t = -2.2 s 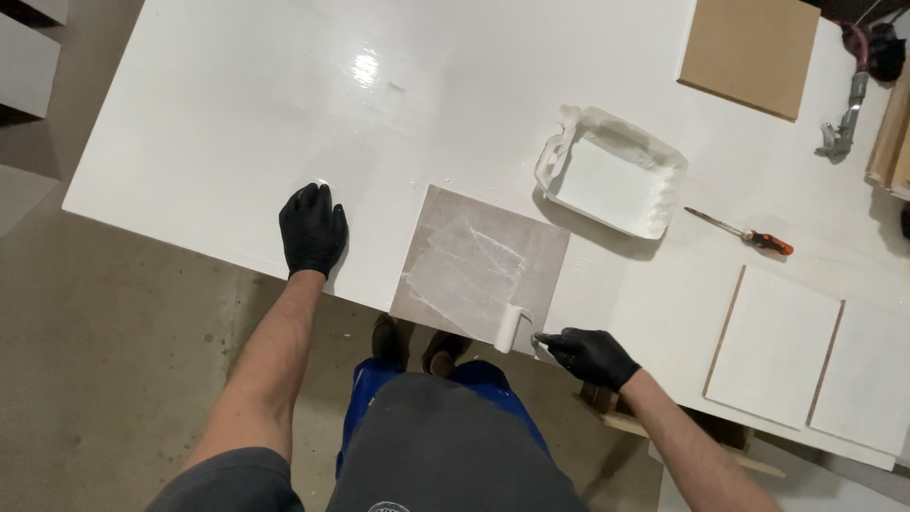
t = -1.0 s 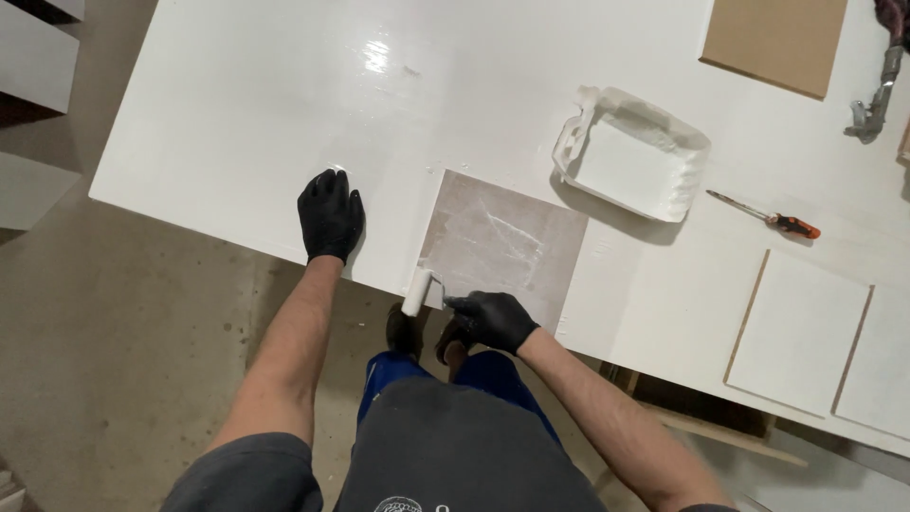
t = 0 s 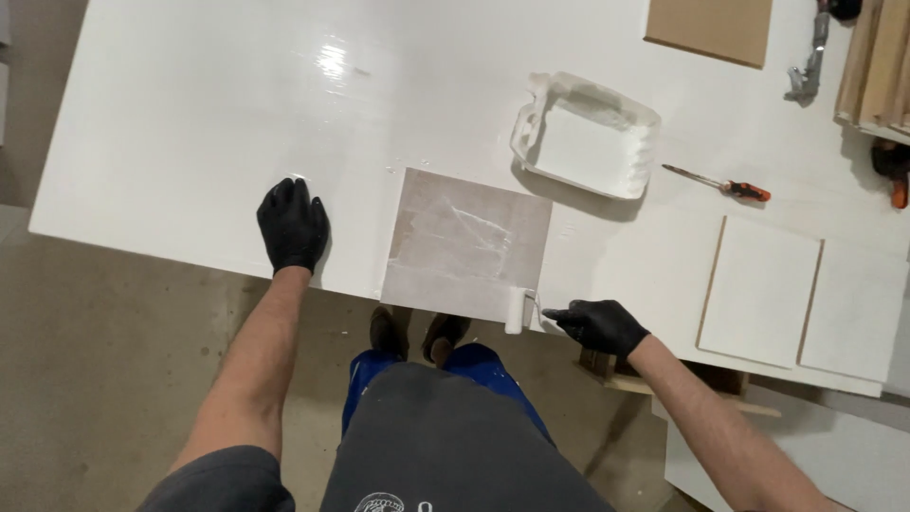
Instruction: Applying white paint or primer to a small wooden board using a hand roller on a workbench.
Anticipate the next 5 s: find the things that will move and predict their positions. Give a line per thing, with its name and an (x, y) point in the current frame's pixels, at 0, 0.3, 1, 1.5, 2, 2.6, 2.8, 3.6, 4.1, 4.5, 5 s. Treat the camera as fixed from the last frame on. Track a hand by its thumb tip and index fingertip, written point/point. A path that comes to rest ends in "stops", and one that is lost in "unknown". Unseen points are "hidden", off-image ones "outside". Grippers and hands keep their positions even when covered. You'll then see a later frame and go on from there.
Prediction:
small white paint roller: (516, 310) (493, 312) (553, 308) (528, 274) (527, 285) (521, 285) (533, 255) (522, 210) (498, 215) (420, 190) (431, 194)
right hand: (558, 324)/(548, 313) (547, 323)/(537, 313) (577, 355)/(577, 345) (521, 314)/(528, 295) (522, 318)/(528, 303) (518, 323)/(524, 304) (555, 303)/(554, 283) (555, 223)/(548, 214) (530, 225)/(520, 215) (459, 197)/(452, 190) (469, 203)/(463, 197)

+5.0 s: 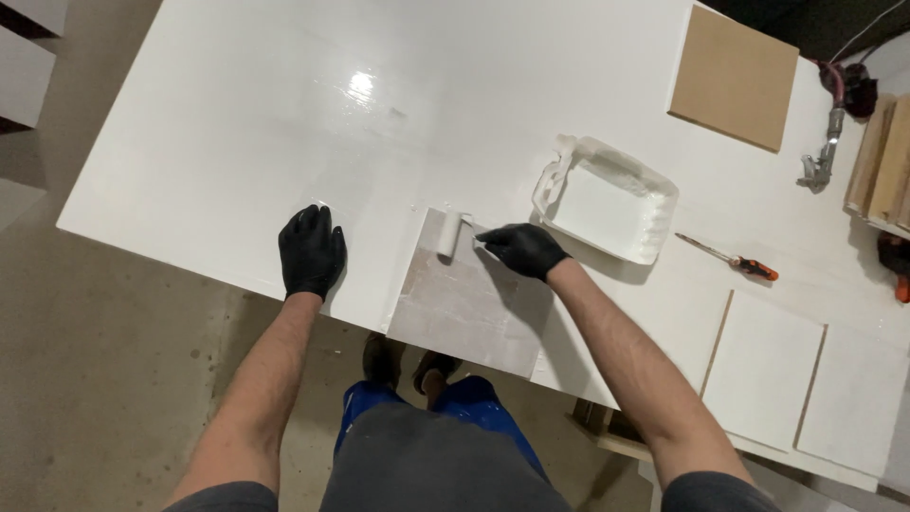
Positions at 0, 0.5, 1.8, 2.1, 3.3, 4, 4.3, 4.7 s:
small white paint roller: (451, 235) (465, 251) (493, 295) (464, 294) (414, 301) (390, 319) (497, 353) (401, 334)
right hand: (487, 248)/(482, 241) (495, 268)/(486, 251) (530, 314)/(521, 302) (509, 320)/(497, 308) (463, 331)/(454, 319) (435, 350)/(429, 329) (529, 374)/(522, 358) (449, 363)/(450, 347)

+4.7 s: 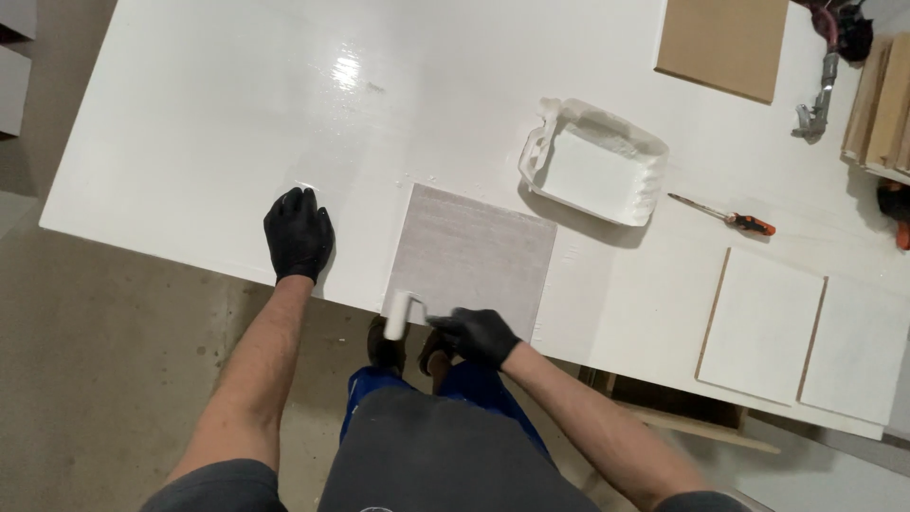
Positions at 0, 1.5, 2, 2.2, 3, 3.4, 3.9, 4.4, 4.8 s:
small white paint roller: (398, 314) (485, 218) (498, 217) (436, 194) (566, 246) (510, 245) (437, 221) (551, 273) (427, 241)
right hand: (448, 339)/(448, 324) (517, 230)/(510, 223) (528, 235)/(520, 226) (464, 212)/(463, 205) (599, 264)/(596, 259) (539, 263)/(545, 264) (473, 246)/(461, 234) (583, 292)/(579, 291) (461, 260)/(454, 249)

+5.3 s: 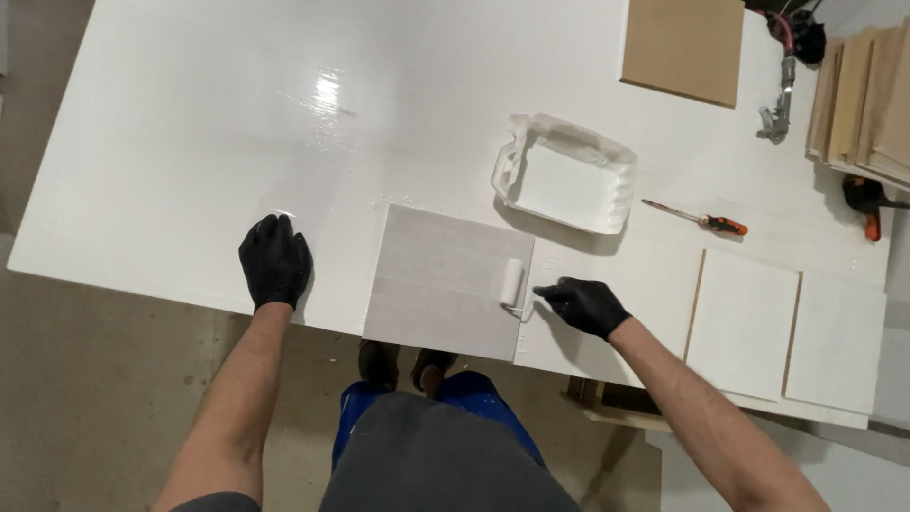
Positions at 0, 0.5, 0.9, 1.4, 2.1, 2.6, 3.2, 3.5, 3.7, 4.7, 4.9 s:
small white paint roller: (512, 282) (453, 288) (414, 282) (522, 323) (446, 311) (517, 342) (411, 323) (519, 346) (513, 352) (521, 356) (528, 343)
right hand: (548, 300)/(542, 296) (489, 308)/(480, 295) (451, 305)/(443, 290) (556, 342)/(555, 344) (484, 330)/(472, 317) (551, 360)/(542, 356) (447, 349)/(445, 332) (553, 370)/(553, 367) (545, 372)/(553, 374) (554, 381)/(550, 367) (537, 387)/(538, 372)

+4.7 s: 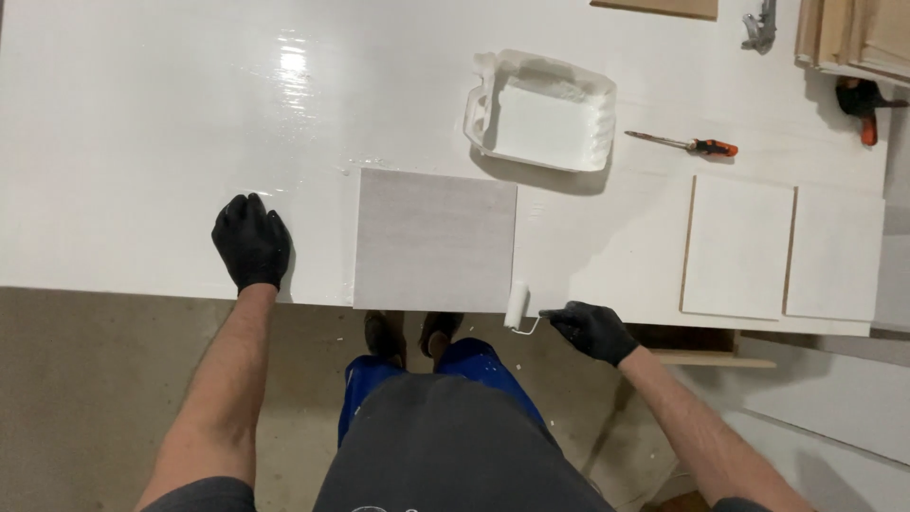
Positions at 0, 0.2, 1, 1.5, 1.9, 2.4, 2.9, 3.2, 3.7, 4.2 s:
small white paint roller: (518, 306) (522, 291) (504, 317) (529, 319) (526, 276) (522, 230) (565, 119) (554, 105) (455, 227) (399, 308)
left hand: (272, 212)/(254, 196) (270, 215)/(252, 199) (269, 213)/(249, 197) (269, 214)/(251, 198) (267, 212)/(249, 198) (270, 214)/(252, 199) (269, 214)/(253, 201) (270, 215)/(254, 200) (270, 220)/(252, 203) (323, 250)/(337, 240)
right hand: (552, 326)/(547, 313) (535, 334)/(536, 319) (500, 352)/(503, 339) (522, 365)/(529, 352) (516, 316)/(522, 298) (522, 260)/(522, 245) (573, 158)/(574, 146) (572, 142)/(570, 136) (476, 275)/(476, 264) (407, 361)/(410, 352)

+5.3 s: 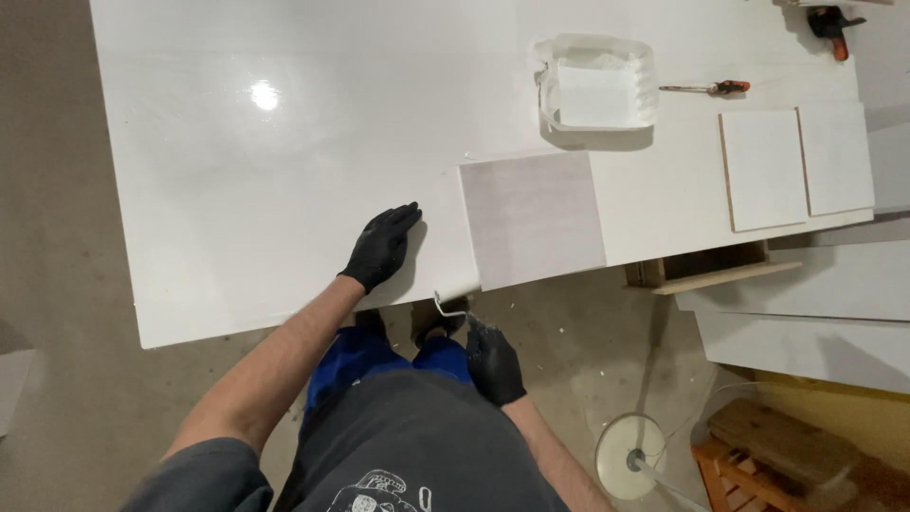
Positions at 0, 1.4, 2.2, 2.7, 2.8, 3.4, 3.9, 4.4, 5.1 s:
small white paint roller: (456, 287) (485, 179) (476, 176) (605, 168) (626, 179) (626, 185) (637, 175) (627, 176) (619, 219)
grey primed wooden board: (532, 219) (532, 219) (532, 219) (532, 219) (532, 219) (527, 217) (536, 214) (520, 223) (356, 222)
left hand: (399, 235)/(419, 213) (405, 230)/(409, 211) (409, 227)/(410, 209) (405, 229)/(408, 210) (403, 227)/(408, 208) (445, 227)/(439, 225) (455, 213)/(453, 218) (440, 230)/(436, 216) (282, 278)/(287, 256)
right hand: (469, 340)/(471, 322) (519, 175)/(508, 173) (508, 172)/(505, 173) (642, 183)/(634, 171) (653, 208)/(646, 196) (610, 214)/(607, 221) (616, 207)/(613, 223) (617, 207)/(612, 213) (629, 248)/(625, 239)

